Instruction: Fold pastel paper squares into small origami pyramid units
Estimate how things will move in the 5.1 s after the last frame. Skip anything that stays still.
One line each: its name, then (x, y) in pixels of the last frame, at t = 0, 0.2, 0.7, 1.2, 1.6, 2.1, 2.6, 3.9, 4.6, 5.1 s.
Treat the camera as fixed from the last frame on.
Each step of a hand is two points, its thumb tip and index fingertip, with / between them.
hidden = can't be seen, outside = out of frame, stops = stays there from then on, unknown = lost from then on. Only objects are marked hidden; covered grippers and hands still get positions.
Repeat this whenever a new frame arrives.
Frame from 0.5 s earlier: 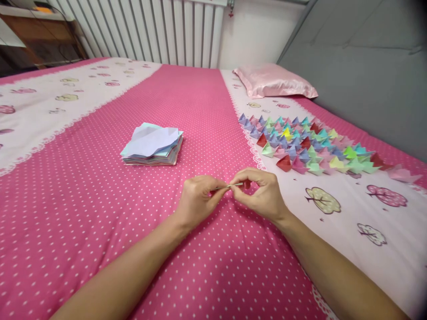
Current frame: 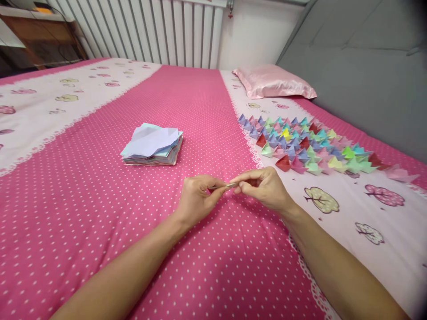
light green origami paper: (227, 186) (227, 185) (229, 181) (231, 184) (236, 188) (233, 181) (222, 177) (225, 182) (226, 187) (223, 176)
left hand: (227, 187)/(228, 189) (227, 186)/(227, 187) (225, 185)/(229, 184) (225, 188)/(229, 186) (222, 191)/(231, 192) (222, 190)/(231, 184) (221, 174)/(226, 179) (223, 178)/(230, 172) (238, 192)/(238, 179) (230, 186)/(228, 164)
right hand: (240, 183)/(232, 180) (240, 184)/(232, 175) (235, 182)/(233, 180) (234, 186)/(232, 187) (235, 192)/(234, 193) (235, 181)/(237, 182) (231, 180)/(229, 180) (227, 186)/(226, 175) (231, 185)/(222, 181) (229, 184)/(221, 178)

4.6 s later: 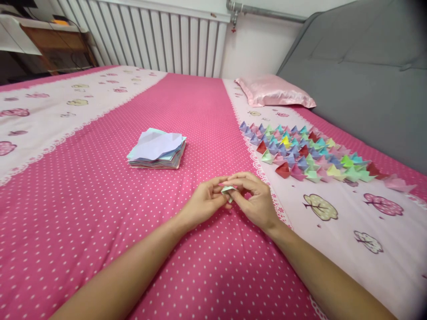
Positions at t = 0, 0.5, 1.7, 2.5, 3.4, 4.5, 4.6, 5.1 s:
light green origami paper: (228, 191) (224, 181) (228, 188) (227, 178) (227, 188) (221, 190) stops
left hand: (239, 196)/(239, 184) (231, 190)/(230, 169) (230, 197)/(220, 206) (234, 188)/(231, 196) (230, 195)/(222, 207) (218, 187)/(222, 188) stops

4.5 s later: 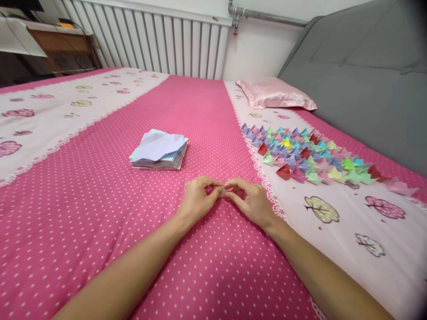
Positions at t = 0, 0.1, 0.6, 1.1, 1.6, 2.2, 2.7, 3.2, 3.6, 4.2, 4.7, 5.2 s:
light green origami paper: (222, 191) (222, 191) (222, 192) (223, 192) (222, 193) (225, 192) (227, 195) (225, 196) (225, 198) (226, 198) (226, 191) (230, 187)
left hand: (219, 188)/(223, 189) (219, 188)/(223, 189) (218, 188)/(223, 190) (220, 190)/(223, 192) (216, 190)/(221, 191) (220, 192)/(225, 194) (213, 193)/(218, 194) (216, 198)/(218, 198) (224, 206)/(222, 199) (218, 201)/(223, 198) (222, 199)/(227, 184) (230, 187)/(232, 177)
right hand: (226, 193)/(223, 189) (226, 193)/(223, 189) (226, 194)/(222, 189) (225, 196)/(222, 194) (224, 198)/(224, 196) (229, 194)/(228, 189) (236, 193)/(236, 190) (234, 196)/(228, 198) (233, 200)/(225, 200) (230, 196)/(223, 192) (232, 191)/(228, 189) (234, 189)/(229, 183)

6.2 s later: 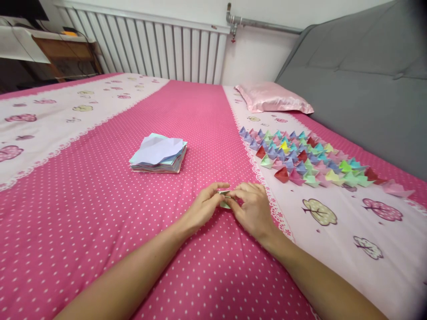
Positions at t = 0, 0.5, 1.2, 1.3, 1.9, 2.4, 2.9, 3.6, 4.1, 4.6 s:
left hand: (224, 197)/(230, 187) (227, 195)/(230, 186) (224, 195)/(233, 200) (223, 194)/(233, 200) (225, 195)/(234, 202) (226, 196)/(236, 201) (225, 195)/(234, 198) (216, 192)/(224, 192) (203, 183)/(206, 179) (210, 182)/(208, 179)
right hand: (226, 197)/(226, 199) (229, 193)/(227, 196) (228, 194)/(223, 193) (227, 194)/(222, 194) (226, 195)/(225, 200) (226, 194)/(226, 199) (227, 193)/(226, 195) (243, 195)/(224, 184) (240, 189)/(224, 182) (231, 191)/(228, 191)

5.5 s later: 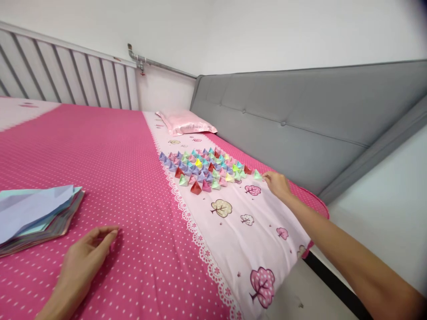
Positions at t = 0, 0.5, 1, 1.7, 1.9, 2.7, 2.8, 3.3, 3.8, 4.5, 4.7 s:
light green origami paper: (258, 176) (252, 178) (250, 185) stops
lavender paper square: (27, 209) (27, 209) (27, 209) (27, 209) (19, 234) (121, 240) (131, 234) (133, 236) (143, 232) (141, 263) (144, 261)
right hand: (266, 178)/(261, 177) (259, 178)/(256, 178) (267, 176)/(265, 170) (74, 222)/(51, 215) (44, 228)/(36, 233) (138, 241)/(134, 214) (130, 204)/(128, 181) (129, 237)/(131, 219) (154, 210)/(157, 200) (147, 223)/(144, 211) (140, 234)/(141, 219)

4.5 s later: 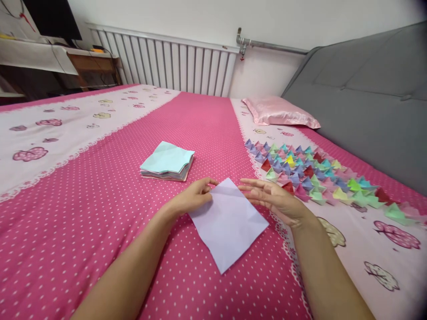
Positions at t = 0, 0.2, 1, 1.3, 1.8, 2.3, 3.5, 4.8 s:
lavender paper square: (228, 222) (230, 223) (227, 193) (224, 196) (225, 198) (228, 197) (226, 186) (222, 188)
left hand: (213, 199)/(222, 188) (214, 195)/(223, 184) (228, 207)/(226, 188) (226, 213)/(218, 191) (220, 224)/(207, 189) (204, 199)/(215, 189) (210, 188)/(205, 197) (228, 207)/(219, 186)
right hand: (249, 193)/(240, 181) (238, 200)/(235, 186) (219, 195)/(220, 174) (217, 199)/(220, 183) (236, 195)/(237, 182) (254, 206)/(240, 192) (239, 192)/(246, 201) (225, 199)/(227, 182)

